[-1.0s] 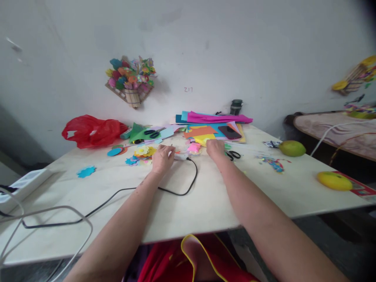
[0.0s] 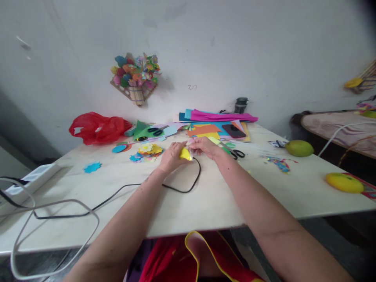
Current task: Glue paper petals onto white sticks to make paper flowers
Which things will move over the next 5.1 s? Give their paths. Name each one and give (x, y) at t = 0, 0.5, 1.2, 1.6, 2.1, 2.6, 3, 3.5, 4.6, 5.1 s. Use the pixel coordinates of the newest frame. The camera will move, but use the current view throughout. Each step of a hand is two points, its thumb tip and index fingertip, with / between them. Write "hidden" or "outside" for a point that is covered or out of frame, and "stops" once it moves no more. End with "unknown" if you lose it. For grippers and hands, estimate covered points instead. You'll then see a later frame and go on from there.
yellow paper petal piece: (186, 154) (183, 152) (183, 152) (184, 152) (182, 150) stops
left hand: (189, 160)/(187, 142) (187, 158)/(183, 146) (188, 159)/(183, 146) (188, 157)/(183, 146) (185, 154)/(181, 145) (185, 153)/(179, 145) (184, 153)/(178, 146) (179, 153)/(177, 145) (182, 154)/(180, 148) (184, 154)/(180, 149)
right hand: (189, 146)/(191, 148) (189, 146)/(188, 147) (190, 150)/(189, 147) (190, 150)/(189, 148) (187, 149)/(188, 146) (186, 150)/(186, 148) (188, 151)/(185, 150) (183, 154)/(185, 152) (184, 156)/(185, 153) (182, 151)/(188, 150)

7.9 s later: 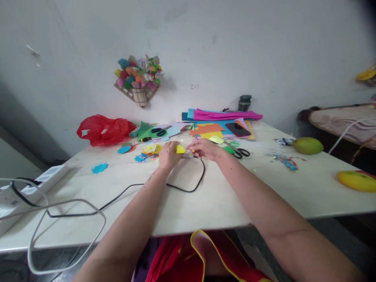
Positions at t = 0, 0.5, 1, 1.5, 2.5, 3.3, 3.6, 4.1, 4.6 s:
right hand: (190, 149)/(187, 149) (190, 149)/(188, 147) (190, 152)/(187, 149) (190, 155)/(187, 152) (186, 155)/(189, 154) (191, 147)/(193, 147) (192, 144)/(193, 145) stops

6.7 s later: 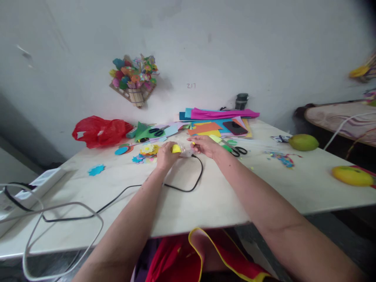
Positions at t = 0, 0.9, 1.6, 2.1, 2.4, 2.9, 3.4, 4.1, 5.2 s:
left hand: (178, 151)/(177, 145) (178, 151)/(176, 144) (182, 150)/(177, 141) (182, 150)/(177, 139) (183, 151)/(179, 140) (182, 151)/(179, 142) (181, 151)/(180, 142) (182, 151)/(180, 144) (186, 154)/(180, 149)
right hand: (191, 141)/(189, 140) (187, 147)/(185, 147) (186, 148)/(185, 147) (186, 148)/(184, 147) (186, 151)/(184, 149) (186, 152)/(183, 152) (185, 153)/(183, 153) (186, 152)/(183, 152) (180, 153)/(179, 151)

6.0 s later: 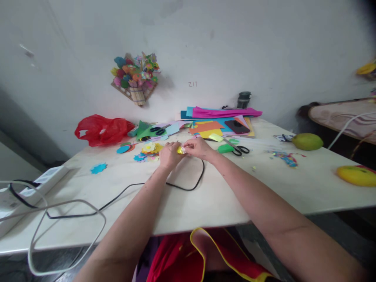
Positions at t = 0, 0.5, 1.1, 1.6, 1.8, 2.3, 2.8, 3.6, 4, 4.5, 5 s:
yellow paper petal piece: (180, 150) (180, 149) (180, 149) (181, 148) (180, 148) (180, 146) (192, 142) (216, 137) (207, 134) (203, 134) hidden
left hand: (186, 152)/(181, 148) (185, 151)/(179, 146) (184, 150)/(178, 143) (186, 151)/(180, 143) (186, 151)/(179, 142) (184, 150)/(179, 142) (193, 147)/(191, 137) (209, 141)/(215, 136) (200, 136)/(198, 130) (179, 144)/(179, 140) (176, 147)/(176, 143)
right hand: (185, 149)/(182, 149) (188, 147)/(185, 148) (188, 144)/(188, 144) (188, 141)/(192, 142) (188, 143)/(190, 141) (191, 141)/(193, 139) (203, 127)/(205, 132) (218, 122)/(219, 125) (209, 127)/(208, 131) (205, 133)/(204, 134) (200, 136)/(199, 138)

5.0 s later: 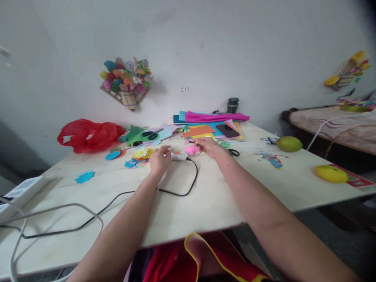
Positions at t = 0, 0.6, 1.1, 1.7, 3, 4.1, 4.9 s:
left hand: (169, 151)/(170, 147) (170, 151)/(170, 147) (170, 152)/(169, 147) (170, 152)/(170, 148) (174, 163)/(180, 155) (175, 157)/(185, 151) (186, 157)/(188, 151)
right hand: (194, 141)/(193, 142) (197, 135)/(199, 142) (197, 137)/(199, 142) (196, 145)/(198, 146) (196, 142)/(197, 145) (197, 147)/(199, 148) (194, 151)/(201, 155)

